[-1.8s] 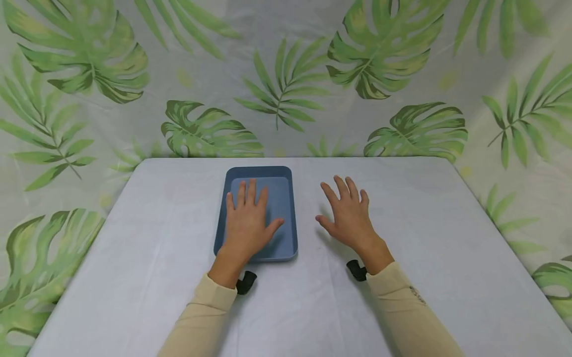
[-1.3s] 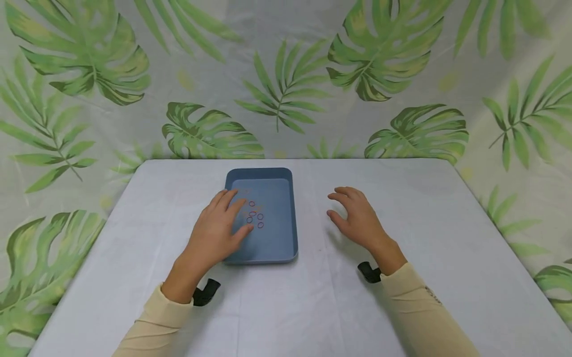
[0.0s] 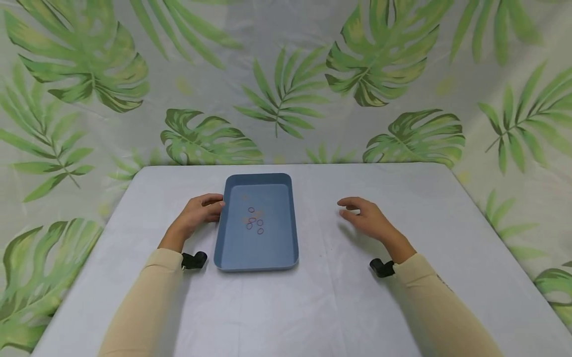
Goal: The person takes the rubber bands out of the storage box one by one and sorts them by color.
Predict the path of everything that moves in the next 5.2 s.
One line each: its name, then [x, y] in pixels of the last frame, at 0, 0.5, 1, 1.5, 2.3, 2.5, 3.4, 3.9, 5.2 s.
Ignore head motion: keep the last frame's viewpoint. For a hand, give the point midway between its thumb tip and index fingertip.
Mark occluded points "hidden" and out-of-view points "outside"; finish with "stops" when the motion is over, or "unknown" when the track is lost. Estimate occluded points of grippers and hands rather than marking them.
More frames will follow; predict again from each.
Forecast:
orange rubber band: [245, 199] [245, 199] [245, 199] [245, 199] [245, 199] [245, 199] [245, 199] [246, 198] [243, 185]
right hand: [342, 207] [342, 208] [325, 191] [287, 178] [256, 190] [256, 192] [252, 193] [252, 194] [248, 184]

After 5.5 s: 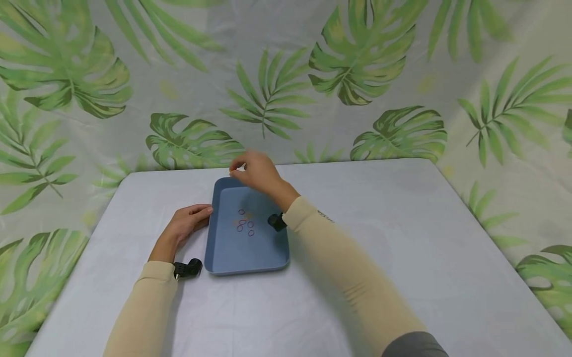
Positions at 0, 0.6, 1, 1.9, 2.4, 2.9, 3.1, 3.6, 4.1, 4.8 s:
orange rubber band: [230, 175] [285, 168] [304, 170] [325, 187] [326, 191] [323, 193] [322, 194] [320, 197] stops
right hand: [236, 173] [290, 169] [309, 170] [328, 185] [331, 190] [327, 192] [326, 192] [325, 194] [323, 197] [322, 191]

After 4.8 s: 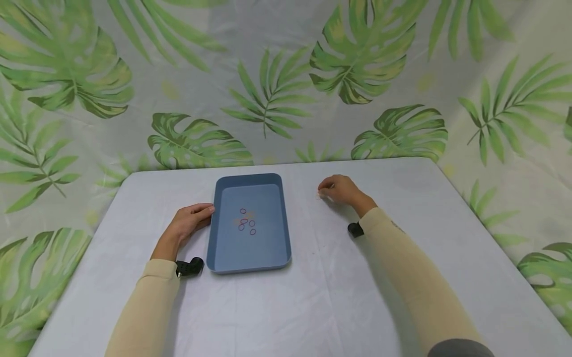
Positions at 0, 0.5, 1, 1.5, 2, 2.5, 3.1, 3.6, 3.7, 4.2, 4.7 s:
orange rubber band: [251, 215] [251, 215] [251, 215] [251, 215] [251, 215] [251, 215] [252, 216] [252, 215] [252, 215] [256, 204] [288, 197]
right hand: [323, 190] [298, 184] [271, 194] [260, 207] [259, 210] [258, 213] [256, 214] [258, 215] [258, 215] [261, 204] [291, 197]

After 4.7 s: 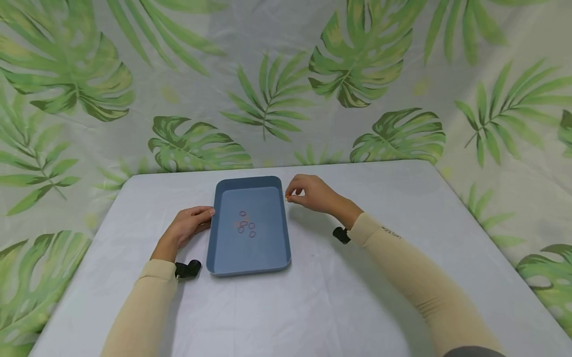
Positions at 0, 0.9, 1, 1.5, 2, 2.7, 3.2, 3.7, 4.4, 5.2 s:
orange rubber band: [288, 199] [333, 196] [332, 196] [325, 199] stops
right hand: [290, 199] [336, 195] [335, 195] [329, 198] [329, 198] [329, 199] [329, 198] [328, 197] [296, 188] [261, 213]

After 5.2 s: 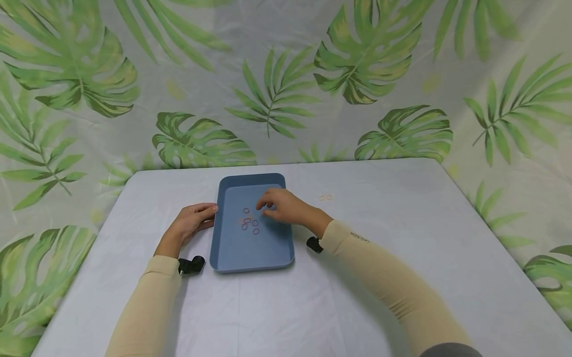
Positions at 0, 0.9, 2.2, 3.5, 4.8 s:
red rubber band: [256, 231] [256, 231] [256, 231] [333, 194] [341, 200]
right hand: [265, 210] [260, 228] [260, 229] [336, 194] [345, 198]

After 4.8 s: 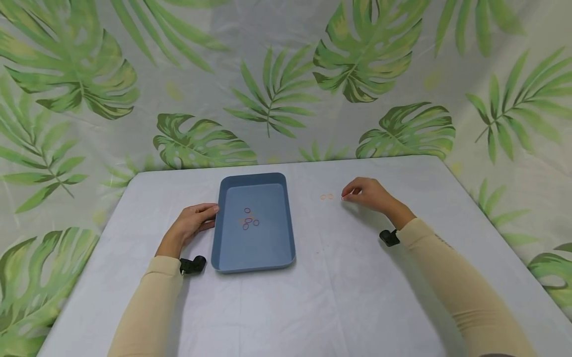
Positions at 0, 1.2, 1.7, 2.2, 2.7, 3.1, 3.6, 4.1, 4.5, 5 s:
red rubber band: [342, 199] [324, 209] stops
right hand: [346, 197] [327, 209] [328, 209] [328, 208] [328, 207] [329, 197] [300, 196] [278, 204] [264, 212] [261, 218]

